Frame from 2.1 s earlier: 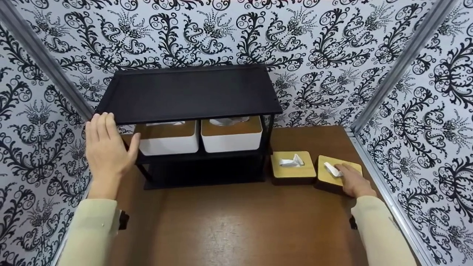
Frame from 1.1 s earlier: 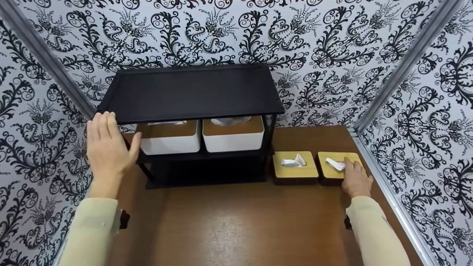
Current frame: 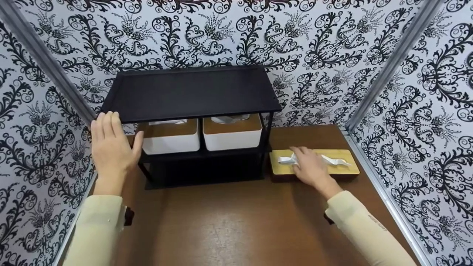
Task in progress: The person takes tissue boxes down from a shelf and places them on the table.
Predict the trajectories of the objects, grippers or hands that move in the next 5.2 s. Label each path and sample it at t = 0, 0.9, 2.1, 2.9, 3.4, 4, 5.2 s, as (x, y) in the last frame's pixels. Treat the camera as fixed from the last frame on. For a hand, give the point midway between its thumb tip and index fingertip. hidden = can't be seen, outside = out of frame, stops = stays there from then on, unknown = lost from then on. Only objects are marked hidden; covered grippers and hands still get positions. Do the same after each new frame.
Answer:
right hand: (294, 158) (256, 156) (236, 128) (231, 130) (238, 133) (229, 133) (229, 142)

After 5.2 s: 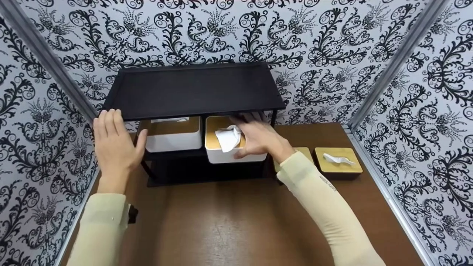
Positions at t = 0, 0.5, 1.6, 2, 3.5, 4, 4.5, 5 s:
white tissue box with wide tissue: (236, 138) (243, 148) (269, 180) (280, 188) (303, 195) stops
right hand: (232, 140) (240, 149) (266, 181) (277, 188) (300, 198) (302, 199) (302, 196) (282, 176)

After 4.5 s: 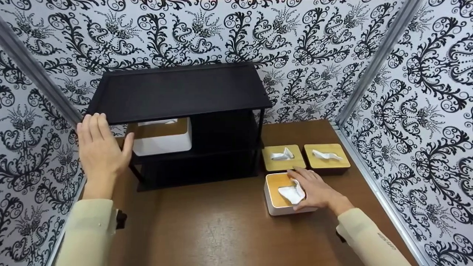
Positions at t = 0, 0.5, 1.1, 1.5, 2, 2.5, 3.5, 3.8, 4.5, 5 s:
right hand: (292, 193) (272, 174) (236, 166) (220, 161) (200, 149) (179, 135) (163, 130) (161, 132) (161, 135) (165, 139)

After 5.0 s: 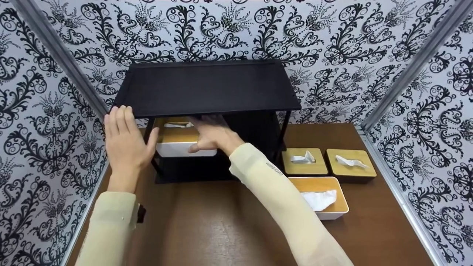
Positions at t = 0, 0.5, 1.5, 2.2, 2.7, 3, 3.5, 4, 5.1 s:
white tissue box with narrow tissue: (186, 137) (191, 143) (224, 166) (259, 175) (288, 178) (314, 175) (349, 166) (377, 173) (385, 199)
right hand: (187, 135) (196, 143) (230, 166) (263, 175) (290, 179) (314, 177) (354, 167) (383, 174) (389, 200)

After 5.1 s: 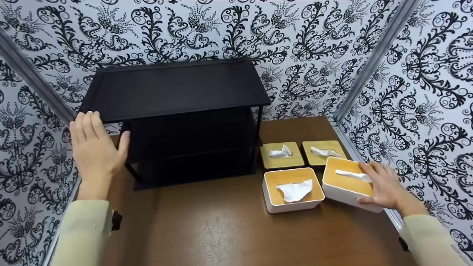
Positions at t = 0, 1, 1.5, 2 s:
white tissue box with narrow tissue: (355, 183) (347, 187) (347, 187) (344, 182)

